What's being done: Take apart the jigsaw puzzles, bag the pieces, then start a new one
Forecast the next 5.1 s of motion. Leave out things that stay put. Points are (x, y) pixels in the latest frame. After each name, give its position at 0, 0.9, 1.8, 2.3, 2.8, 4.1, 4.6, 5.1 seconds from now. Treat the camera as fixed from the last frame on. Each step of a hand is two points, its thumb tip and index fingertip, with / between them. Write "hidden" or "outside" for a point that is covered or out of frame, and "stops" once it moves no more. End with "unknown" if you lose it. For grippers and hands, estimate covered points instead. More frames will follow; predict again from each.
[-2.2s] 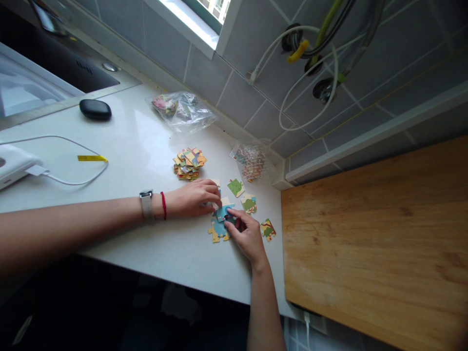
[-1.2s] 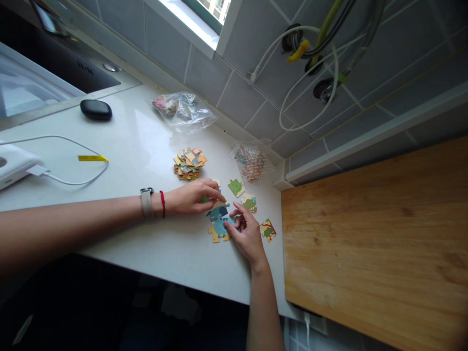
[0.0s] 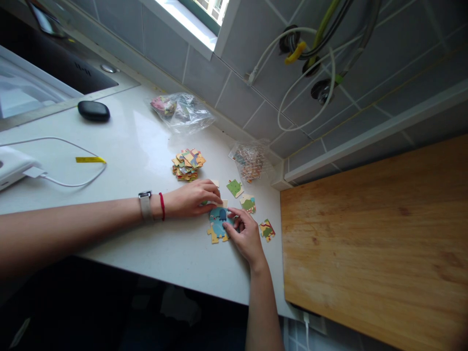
left hand: (219, 206)/(223, 207) (217, 208)/(222, 210) (214, 214)/(220, 210) (215, 213)/(219, 210) (215, 216)/(219, 210) (209, 192)/(221, 184) (211, 194)/(222, 182) (214, 194)/(222, 186)

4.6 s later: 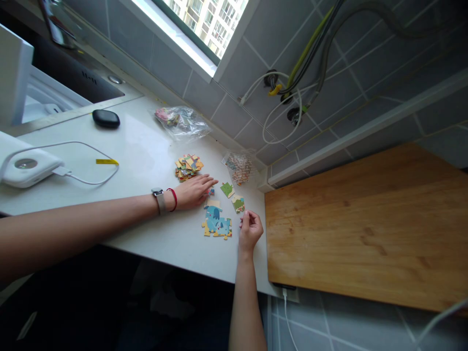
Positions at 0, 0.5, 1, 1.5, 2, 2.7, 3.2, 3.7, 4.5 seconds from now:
blue and cream puzzle piece: (213, 209) (213, 209) (213, 208) (217, 211) (219, 216) (220, 219) stops
pink and blue puzzle piece: (212, 193) (212, 193) (209, 200) (203, 216) (206, 218) (204, 221) (209, 222) (210, 218) (210, 219)
left hand: (207, 194)/(217, 184) (211, 194)/(217, 187) (211, 199)/(216, 194) (202, 224)/(205, 223) (203, 224)/(205, 224) (204, 225)/(214, 214) (205, 227)/(211, 221) (204, 227)/(209, 226) (202, 229)/(211, 226)
right hand: (246, 211)/(245, 212) (239, 218)/(236, 219) (208, 233)/(214, 220) (214, 234)/(218, 223) (220, 241)/(222, 230) (223, 250)/(224, 237) stops

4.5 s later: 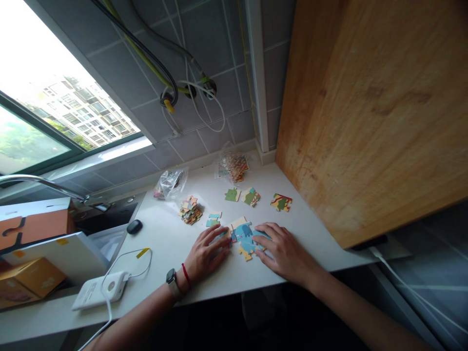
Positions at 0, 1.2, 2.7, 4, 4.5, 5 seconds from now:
partly assembled blue elephant puzzle: (244, 238) (245, 238) (246, 226) stops
blue and cream puzzle piece: (241, 227) (239, 228) (243, 216) stops
pink and blue puzzle piece: (230, 234) (228, 233) (230, 223) stops
green and sky-blue puzzle piece: (214, 219) (214, 219) (214, 217) (215, 229) (213, 230) (216, 227)
left hand: (225, 249)/(232, 240) (225, 248)/(233, 239) (220, 239)/(223, 229) (217, 234)/(215, 220) (217, 234)/(213, 222) (219, 236)/(221, 232)
right hand: (257, 250)/(251, 241) (257, 251)/(252, 241) (261, 241)/(257, 232) stops

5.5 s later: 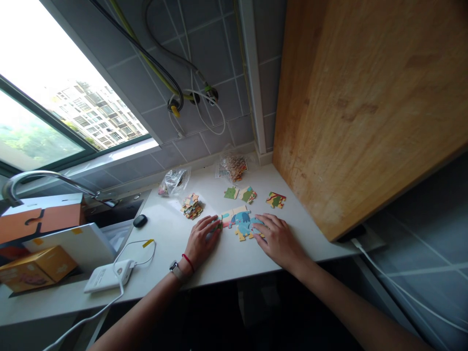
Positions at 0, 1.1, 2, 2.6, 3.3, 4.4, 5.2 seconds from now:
green and sky-blue puzzle piece: (216, 224) (216, 224) (213, 226) (208, 215) (206, 201) (226, 209) (225, 209)
green leafy puzzle piece: (249, 196) (249, 196) (249, 196) (249, 196) hidden hidden (234, 195)
left hand: (218, 229)/(221, 222) (218, 229)/(216, 218) (217, 230)/(215, 223) (210, 219)/(209, 212) (212, 206)/(218, 198) (223, 224)/(228, 217) (226, 226)/(229, 217)
right hand: (256, 233)/(251, 226) (256, 233)/(251, 226) (256, 233)/(251, 227) (256, 235)/(250, 229) (223, 200)/(223, 199) (231, 204)/(235, 203) (235, 185)/(240, 185)

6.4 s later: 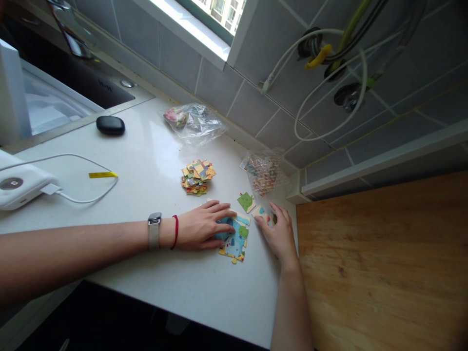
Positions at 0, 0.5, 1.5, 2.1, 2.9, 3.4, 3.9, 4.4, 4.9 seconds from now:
cream, green and red puzzle piece: (260, 214) (263, 214) (252, 215) (244, 223) (262, 215) stops
green puzzle piece with cream edge: (246, 202) (246, 202) (246, 202) (246, 202) (246, 202) (246, 202) (246, 201) (251, 201) (255, 207)
right hand: (259, 215)/(268, 202) (259, 215)/(266, 204) (258, 213)/(265, 214) (248, 222)/(249, 214) (279, 207)/(284, 203) (258, 207)/(258, 208) (247, 209)/(252, 200) (254, 208)/(256, 200) (251, 206)/(257, 199)

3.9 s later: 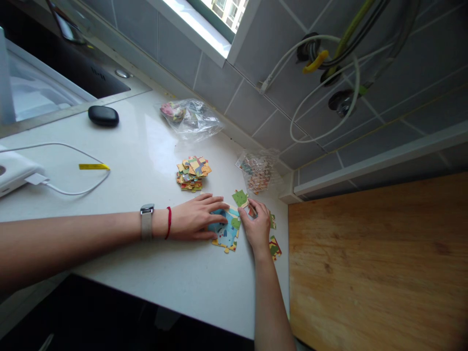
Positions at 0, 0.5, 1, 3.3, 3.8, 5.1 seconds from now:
green puzzle piece with cream edge: (241, 199) (245, 199) (249, 205) (248, 217) stops
left hand: (217, 236)/(228, 224) (216, 236)/(227, 224) (216, 237)/(227, 224) (216, 220)/(219, 214) stops

